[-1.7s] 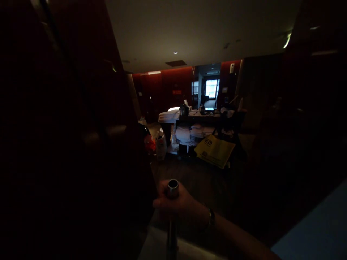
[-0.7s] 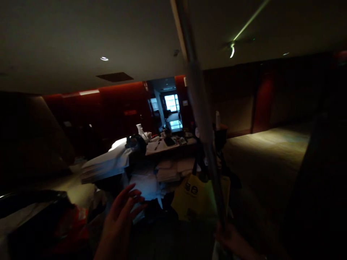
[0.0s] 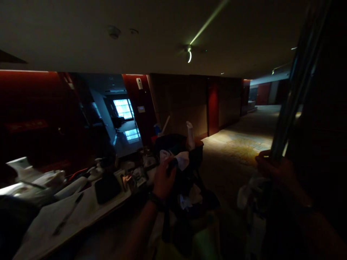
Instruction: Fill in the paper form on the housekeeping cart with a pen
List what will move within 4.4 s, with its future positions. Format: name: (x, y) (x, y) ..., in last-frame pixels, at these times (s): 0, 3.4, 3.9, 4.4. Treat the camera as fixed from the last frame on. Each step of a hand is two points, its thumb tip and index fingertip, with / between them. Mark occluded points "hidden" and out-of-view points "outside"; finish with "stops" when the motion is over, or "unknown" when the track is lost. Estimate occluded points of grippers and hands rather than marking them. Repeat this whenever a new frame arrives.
black smartphone: (107, 188) hidden outside outside
ballpoint pen: (69, 213) (65, 223) (65, 208) (64, 190)
right hand: (254, 159)/(260, 158) (75, 204)/(77, 207) unknown

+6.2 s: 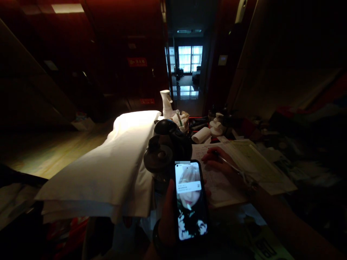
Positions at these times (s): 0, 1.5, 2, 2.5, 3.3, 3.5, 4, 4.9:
black smartphone: (190, 200) (196, 188) (193, 191) (191, 193) (185, 199) (184, 201) (185, 201) (187, 201)
ballpoint pen: (232, 167) hidden (231, 172) (228, 171) (233, 150) (229, 154) stops
left hand: (176, 180)/(202, 184) (184, 170)/(205, 173) (177, 172)/(198, 173) (174, 173)/(196, 175) (172, 182)/(192, 179) (172, 183)/(191, 181) (172, 182)/(193, 182) (175, 186)/(192, 181)

